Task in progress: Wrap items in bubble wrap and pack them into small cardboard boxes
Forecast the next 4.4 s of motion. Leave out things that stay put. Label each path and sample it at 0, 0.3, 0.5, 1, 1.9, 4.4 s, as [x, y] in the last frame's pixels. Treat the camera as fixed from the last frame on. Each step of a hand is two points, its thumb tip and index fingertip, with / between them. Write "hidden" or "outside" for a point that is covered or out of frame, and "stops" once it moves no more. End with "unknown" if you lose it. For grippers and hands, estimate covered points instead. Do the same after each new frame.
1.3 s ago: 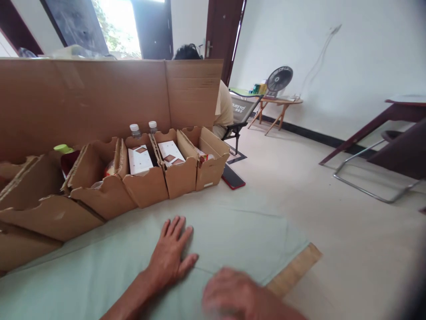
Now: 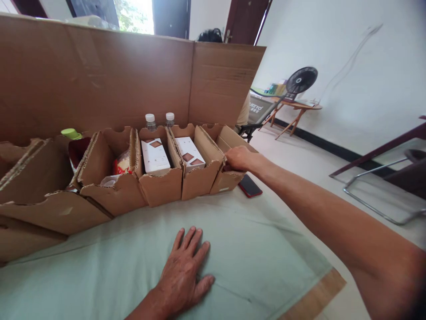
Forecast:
short bubble wrap sheet: hidden [239, 142] [251, 148] [137, 285] outside [60, 309]
left hand: [212, 280]/[210, 246] [210, 280]/[209, 246] [210, 270]/[206, 239] [140, 298]/[147, 259] outside [122, 312]/[126, 279]

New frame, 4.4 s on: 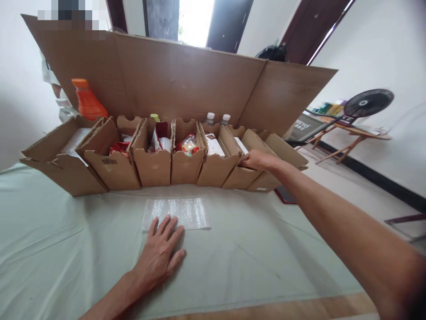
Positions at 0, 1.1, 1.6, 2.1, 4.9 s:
bubble wrap sheet: hidden [181, 241] outside outside [170, 244]
left hand: [179, 248]/[183, 228] [171, 248]/[171, 241] unknown
right hand: [239, 161]/[242, 165] [213, 240]/[205, 220] [216, 267]/[212, 239] [250, 249]/[236, 235] [219, 145]/[223, 151]

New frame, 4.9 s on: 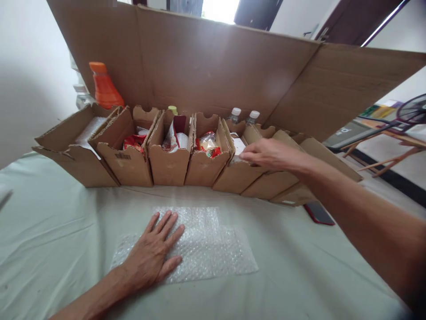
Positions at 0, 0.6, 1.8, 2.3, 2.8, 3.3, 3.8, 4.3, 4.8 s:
long bubble wrap sheet: [238, 158] [220, 238] outside outside [222, 236] [185, 219] [185, 215] stops
bubble wrap sheet: hidden hidden hidden hidden hidden hidden hidden [202, 151] [218, 128]
left hand: [178, 257]/[185, 229] [211, 299]/[199, 230] outside/[198, 305] [144, 273]/[183, 271] [139, 235]/[137, 230] [133, 218]/[126, 197] [183, 265]/[190, 231] stops
right hand: [249, 148]/[253, 156] [264, 253]/[238, 245] unknown

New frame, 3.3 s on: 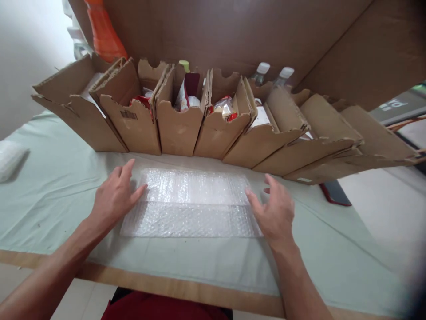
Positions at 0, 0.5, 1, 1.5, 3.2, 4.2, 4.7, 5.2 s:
bubble wrap sheet: hidden hidden [218, 115] [245, 78] [252, 247] [195, 215] [206, 215] [206, 215]
left hand: [144, 182]/[136, 162] [191, 226]/[199, 199] [191, 227]/[199, 198] [191, 227]/[198, 198] [175, 256]/[172, 258] [183, 225]/[192, 206] [182, 226]/[193, 205] [188, 232]/[194, 208]
right hand: [246, 189]/[256, 177] [222, 203]/[217, 190] [230, 119]/[217, 120] [272, 64]/[261, 74] [326, 233]/[331, 226] [205, 223]/[201, 202] [228, 190]/[221, 181] [189, 105]/[192, 99]

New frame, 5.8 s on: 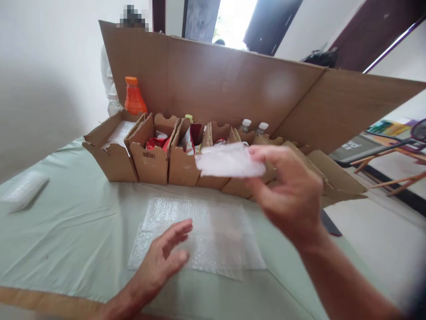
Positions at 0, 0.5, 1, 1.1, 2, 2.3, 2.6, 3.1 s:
bubble wrap sheet: [228, 162] [217, 292] [227, 282] [221, 264] [203, 220] [199, 217] stops
left hand: [185, 248]/[196, 227] [210, 289]/[211, 247] [194, 292]/[199, 275] [185, 258]/[187, 244] [191, 243]/[196, 219] [196, 242]/[197, 218] [194, 243]/[199, 217] [198, 243]/[200, 216]
right hand: [242, 169]/[243, 164] [251, 278]/[249, 238] [264, 253]/[265, 243] [256, 242]/[258, 235] [215, 226]/[210, 211] [203, 142]/[197, 141] [170, 122]/[165, 123] [162, 120]/[161, 122]

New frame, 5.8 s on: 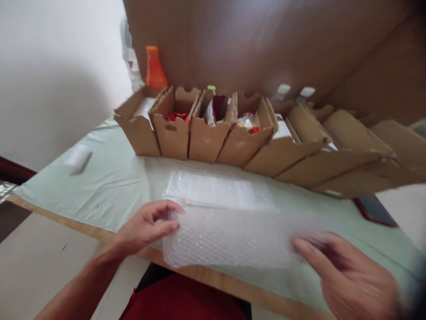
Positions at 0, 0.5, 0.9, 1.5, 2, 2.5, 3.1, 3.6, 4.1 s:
bubble wrap sheet: [236, 238] [228, 216] [214, 210] [209, 208] [209, 208] [209, 208] [209, 208] hidden hidden
bubble wrap sheet: [144, 108] [144, 108] [144, 108] [144, 108] [154, 100] [126, 90] [217, 180] [216, 202] [218, 203]
left hand: [180, 225]/[182, 219] [193, 201]/[200, 187] [207, 216]/[212, 197] [140, 99]/[146, 99] [161, 103]/[157, 105] [130, 89]/[124, 94] [197, 191]/[188, 197] [174, 187]/[168, 172] [204, 218]/[210, 199]
right hand: [294, 238]/[295, 240] [265, 219]/[271, 206] [218, 207]/[219, 189] [221, 204]/[221, 188] [222, 203]/[222, 188] [222, 202]/[223, 187] [233, 197]/[228, 193] [266, 206]/[277, 192] [222, 224]/[222, 201]

